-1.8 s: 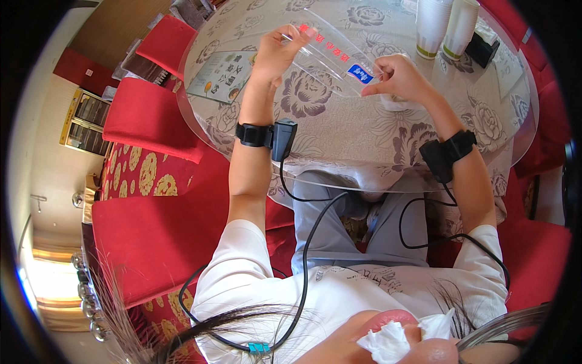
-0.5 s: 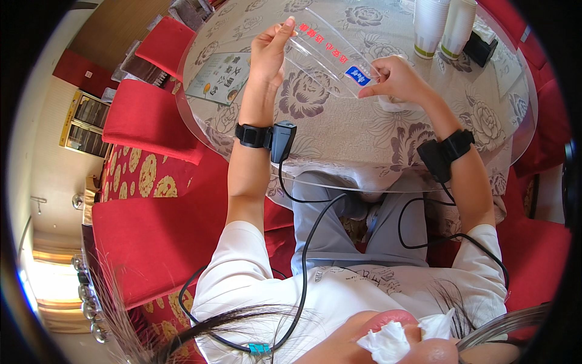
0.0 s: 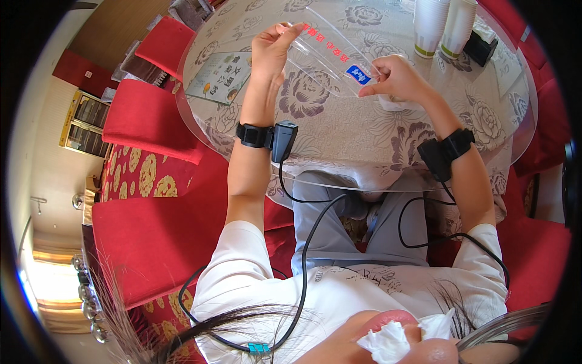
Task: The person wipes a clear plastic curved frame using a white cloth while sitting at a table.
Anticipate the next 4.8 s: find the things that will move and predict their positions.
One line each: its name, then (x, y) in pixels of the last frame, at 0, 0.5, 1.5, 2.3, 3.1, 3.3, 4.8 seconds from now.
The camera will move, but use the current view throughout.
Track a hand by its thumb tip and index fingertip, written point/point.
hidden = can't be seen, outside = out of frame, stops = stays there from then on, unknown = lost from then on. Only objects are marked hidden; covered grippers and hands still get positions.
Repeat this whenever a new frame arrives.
left hand: (299, 30)/(293, 37) (299, 33)/(297, 33) (293, 24)/(297, 29) (288, 23)/(295, 38) (311, 32)/(306, 38) (304, 27)/(300, 40) (304, 30)/(296, 42)

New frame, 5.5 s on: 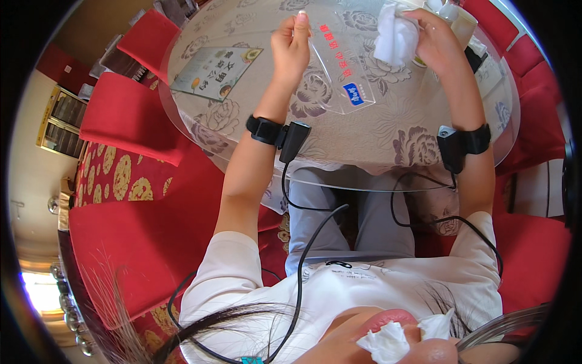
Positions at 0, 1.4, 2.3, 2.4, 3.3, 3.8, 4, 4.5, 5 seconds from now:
clear plastic frame with red text and blue logo: (341, 62) (344, 77) (345, 76) (345, 75) (345, 75) (340, 76) (341, 76) (339, 76) (345, 73)
white cloth: (396, 38) (329, 62) (326, 62) (327, 61) (334, 61) (334, 61) (333, 71) (327, 62) (334, 69)
left hand: (299, 16)/(309, 36) (307, 16)/(319, 43) (305, 17)/(328, 39) (305, 17)/(329, 38) (311, 16)/(328, 41) (295, 17)/(307, 47) (298, 16)/(309, 47) (301, 15)/(314, 46) (316, 18)/(322, 44)
right hand: (411, 3)/outside (331, 34)/(332, 30) (326, 33)/(337, 18) (327, 30)/(338, 15) (337, 32)/(339, 15) (337, 34)/(336, 13) (328, 48)/(331, 18) (335, 31)/(332, 15) (330, 45)/(331, 18)

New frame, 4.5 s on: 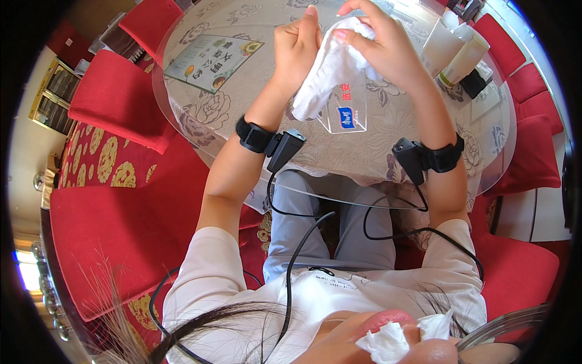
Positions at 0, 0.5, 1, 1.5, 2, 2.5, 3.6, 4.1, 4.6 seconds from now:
clear plastic frame with red text and blue logo: (341, 81) (346, 79) (345, 77) (342, 73) (345, 76) (343, 73) (338, 72) (343, 74) (334, 68)
white cloth: (331, 66) (337, 74) (331, 61) (353, 90) (334, 58) (360, 87) (368, 105) (324, 56) (353, 99)
left hand: (310, 13)/(319, 47) (325, 17)/(327, 45) (320, 15)/(319, 46) (312, 15)/(314, 44) (320, 13)/(320, 44) (315, 15)/(315, 46) (296, 21)/(304, 42) (316, 13)/(323, 41) (292, 20)/(297, 39)
right hand: (344, 33)/(343, 16) (336, 48)/(342, 20) (344, 35)/(342, 18) (339, 62)/(328, 17) (352, 29)/(342, 23) (354, 57)/(338, 20) (349, 92)/(331, 9) (342, 35)/(340, 23) (338, 65)/(341, 17)

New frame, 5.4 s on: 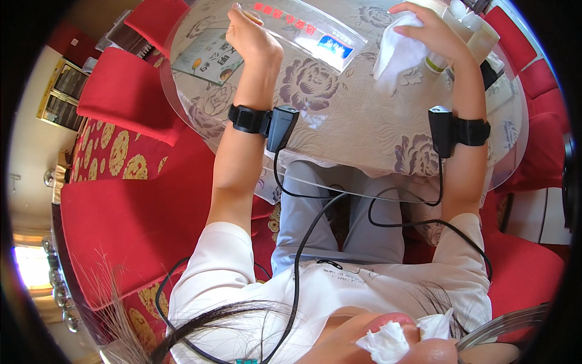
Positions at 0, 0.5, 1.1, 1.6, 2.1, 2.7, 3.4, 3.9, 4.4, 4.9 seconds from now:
clear plastic frame with red text and blue logo: (302, 32) (288, 17) (325, 11) (330, 13) (345, 11) (342, 17) (340, 26) (341, 24) (337, 24) (342, 26)
white cloth: (398, 51) (376, 72) (403, 36) (408, 39) (411, 40) (395, 36) outside outside stops
left hand: (232, 8)/(247, 27) (210, 18)/(240, 28) (242, 1)/(280, 26) (253, 5)/(298, 25) outside (325, 2)/outside outside outside outside outside
right hand: (400, 34)/(390, 12) (379, 25)/(365, 23) (411, 11)/outside (407, 20)/outside (407, 3)/outside (397, 8)/outside (345, 5)/outside outside (355, 3)/outside (355, 2)/outside

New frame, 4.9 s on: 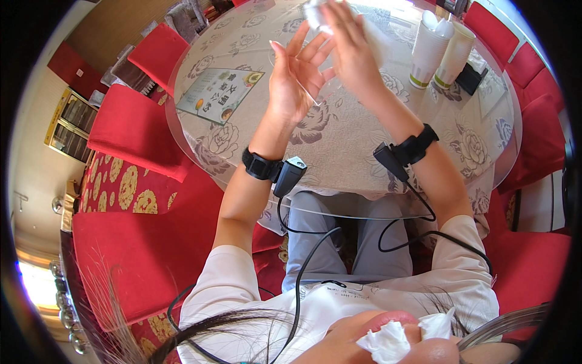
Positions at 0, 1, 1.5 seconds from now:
white cloth: (320, 16) (312, 28) (320, 18)
left hand: (267, 41)/(311, 25) (255, 45)/(305, 27) (256, 44)/(304, 23)
right hand: (332, 36)/(324, 7) (313, 47)/(302, 20) (322, 42)/(315, 15)

